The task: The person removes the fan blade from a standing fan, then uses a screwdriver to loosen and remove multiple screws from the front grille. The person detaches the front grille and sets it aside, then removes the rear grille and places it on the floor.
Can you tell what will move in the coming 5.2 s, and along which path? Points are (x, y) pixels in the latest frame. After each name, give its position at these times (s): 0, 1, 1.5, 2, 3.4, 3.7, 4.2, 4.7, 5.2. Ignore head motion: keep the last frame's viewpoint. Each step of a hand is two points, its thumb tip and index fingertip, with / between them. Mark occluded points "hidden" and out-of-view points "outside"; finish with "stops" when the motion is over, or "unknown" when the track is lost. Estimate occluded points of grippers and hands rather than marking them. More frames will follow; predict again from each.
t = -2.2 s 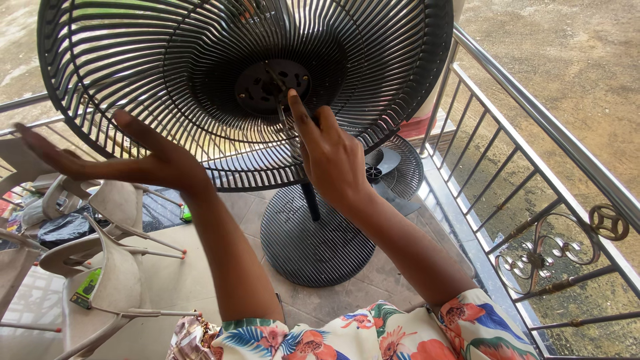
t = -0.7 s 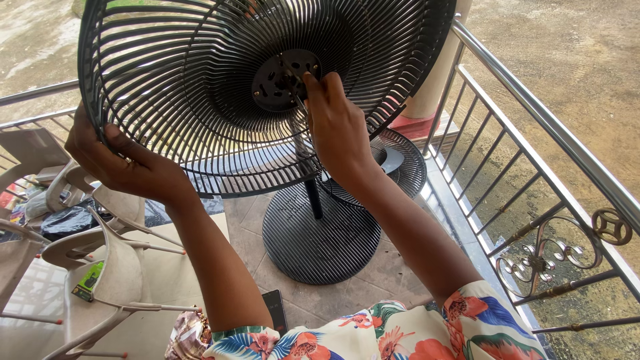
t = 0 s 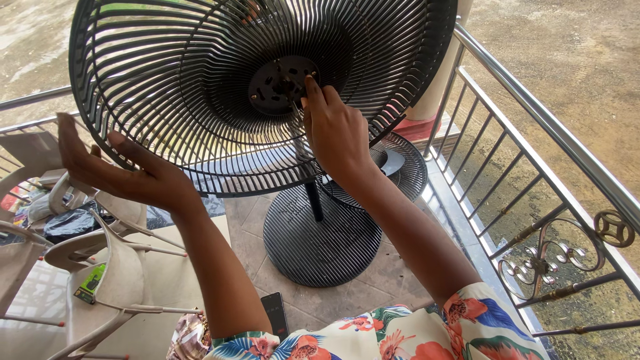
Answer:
black-handled screwdriver: (298, 90) (301, 89) (310, 105) (301, 77) (307, 81) (301, 77) (309, 90) (316, 102) (314, 99)
left hand: (105, 140)/(67, 122) (307, 118)/(297, 95) (305, 114)/(306, 101) (306, 111)/(309, 101) (308, 113)/(314, 100) (294, 116)/(302, 88) (294, 82)/(305, 83) (300, 77)/(309, 82) (294, 77)/(299, 98)
right hand: (304, 104)/(311, 78) (312, 96)/(310, 91) (306, 99)/(294, 91) (313, 97)/(320, 67) (318, 84)/(321, 76) (314, 88)/(318, 78) (304, 96)/(301, 82) (333, 114)/(326, 106) (318, 119)/(311, 103)

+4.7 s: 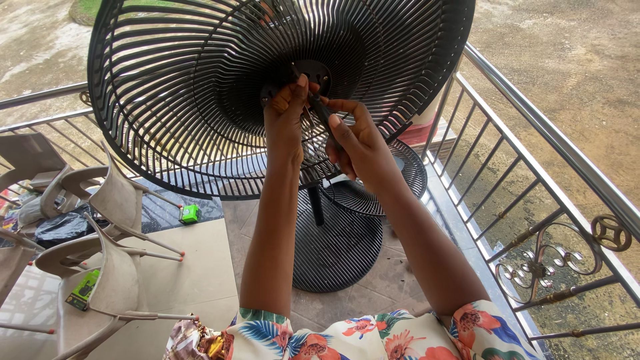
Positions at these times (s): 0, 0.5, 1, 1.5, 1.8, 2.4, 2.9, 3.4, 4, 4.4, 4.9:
small brass screw: (292, 64) (290, 64) (289, 63) (288, 61) (288, 63) (285, 64) (285, 66) (284, 70) (287, 66) (280, 67) (278, 68)
left hand: (303, 80)/(312, 86) (296, 81)/(301, 102) (300, 81)/(306, 87) (298, 78)/(308, 87) (301, 80)/(312, 85) (299, 79)/(312, 88) (272, 74)/(291, 71) (278, 71)/(287, 69) (284, 69)/(286, 70) (283, 69)/(282, 72) (280, 72)/(282, 75)
right hand: (336, 117)/(328, 110) (322, 123)/(314, 107) (332, 113)/(331, 88) (316, 130)/(315, 89) (326, 121)/(326, 88) (322, 123)/(327, 84) (327, 120)/(324, 94) (335, 126)/(319, 99) (335, 118)/(328, 96) stops

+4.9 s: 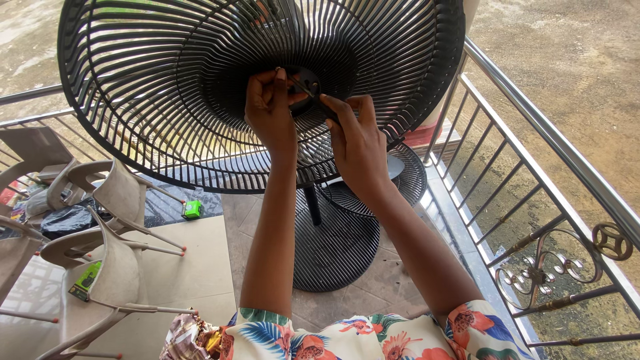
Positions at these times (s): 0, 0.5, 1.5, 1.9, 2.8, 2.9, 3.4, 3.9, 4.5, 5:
black rear fan grille: (264, 65) (264, 65) (264, 65) (264, 65) (264, 65) (264, 65) (264, 65) (282, 83) (283, 78) (284, 76)
black-handled screwdriver: (322, 102) (329, 106) (376, 237) (412, 271) (406, 262) (405, 265) (403, 247) (374, 157) (354, 115) (353, 115)
left hand: (281, 73)/(283, 76) (288, 86)/(288, 86) (315, 258)/(320, 246) (241, 304)/(244, 289) (241, 314)/(242, 299) (246, 306)/(247, 291) (256, 262)/(246, 243) (189, 187)/(147, 180) (193, 189)/(175, 173) (195, 187)/(176, 172)
right hand: (332, 117)/(329, 96) (349, 115)/(343, 98) (374, 251)/(370, 245) (408, 270)/(402, 264) (403, 265)/(398, 259) (405, 266)/(403, 258) (414, 253)/(407, 250) (378, 167)/(376, 145) (362, 133)/(360, 111) (361, 132)/(360, 110)

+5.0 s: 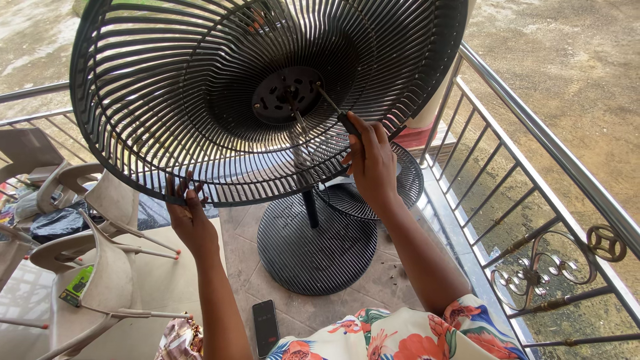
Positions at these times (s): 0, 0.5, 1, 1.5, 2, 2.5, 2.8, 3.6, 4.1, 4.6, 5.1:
black-handled screwdriver: (345, 120) (347, 119) (347, 122) (343, 119) (337, 112) (335, 108) (335, 110) (334, 112) (342, 120) (340, 115) (345, 119)
left hand: (189, 192)/(170, 177) (189, 199)/(166, 187) (251, 193)/(225, 176) (309, 138)/(280, 116) (324, 120)/(345, 113) (321, 109)/(336, 107) (320, 110)/(328, 103) (314, 108)/(332, 101) (321, 111)/(326, 103) (326, 114)/(333, 102) (331, 116)/(334, 105)
right hand: (353, 136)/(352, 115) (354, 137)/(353, 115) (354, 139)/(354, 117) (345, 136)/(348, 111) (340, 143)/(343, 105) (346, 143)/(339, 107) (342, 147)/(337, 108) (343, 136)/(346, 113) (348, 146)/(338, 120) (354, 144)/(350, 117) (352, 140)/(361, 114)

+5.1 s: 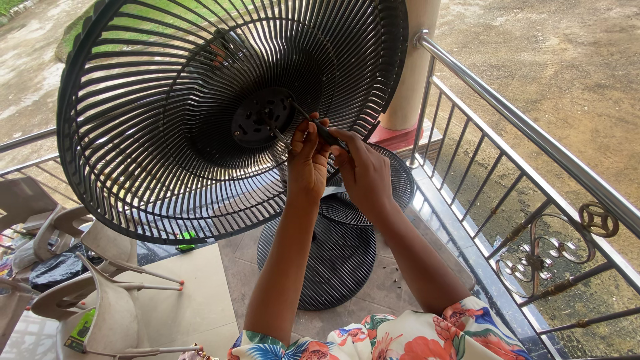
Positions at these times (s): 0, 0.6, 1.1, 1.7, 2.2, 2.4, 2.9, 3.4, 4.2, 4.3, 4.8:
black-handled screwdriver: (322, 131) (324, 134) (325, 129) (325, 131) (323, 127) (324, 127) (325, 122) (327, 121) (343, 133) (360, 143) (363, 230)
small brass screw: (291, 100) (292, 104) (289, 104) (290, 105) (289, 103) (288, 104) (288, 101) (290, 104) (300, 116) (306, 125) (337, 238)
left hand: (311, 129)/(312, 118) (308, 129)/(312, 117) (297, 129)/(296, 112) (292, 129)/(292, 108) (288, 127)/(292, 107) (289, 126)/(292, 108) (289, 116)/(292, 106) (290, 115)/(293, 107) (299, 124)/(305, 121) (305, 134)/(310, 131) (334, 239)/(337, 240)
right hand: (331, 150)/(336, 125) (330, 153)/(337, 122) (340, 152)/(329, 136) (341, 151)/(328, 137) (339, 149)/(326, 132) (340, 147)/(327, 130) (343, 142)/(330, 126) (344, 140)/(330, 123) (363, 147)/(361, 130) (379, 151)/(384, 132) (349, 234)/(344, 218)

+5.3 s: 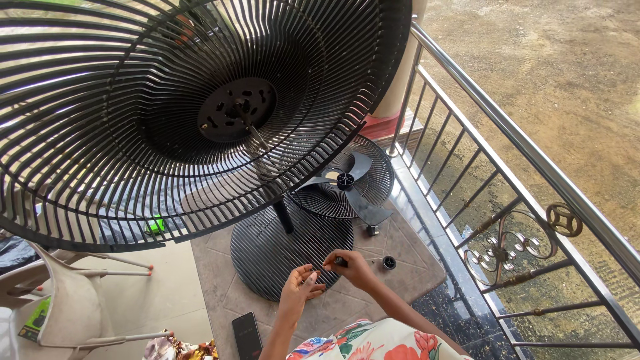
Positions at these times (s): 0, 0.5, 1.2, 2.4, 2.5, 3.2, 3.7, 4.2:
black rear fan grille: (210, 100) (210, 100) (210, 100) (210, 100) (221, 99) (234, 95) stops
black-handled screwdriver: (340, 262) (398, 291) hidden (315, 221) (323, 216) (286, 218) (307, 212) (296, 206)
left hand: (310, 273)/(312, 269) (259, 293)/(264, 285) (252, 288)/(257, 279) (119, 225)/(59, 227) (105, 204)/(87, 194) (182, 211)/(185, 204) (130, 247)/(129, 240) (118, 217)/(89, 203)
right hand: (329, 268)/(329, 263) (372, 276)/(370, 274) (356, 265)/(364, 269) (336, 228)/(325, 224) (332, 221)/(323, 210) (288, 230)/(280, 201) (303, 223)/(299, 199) (297, 215)/(288, 190)

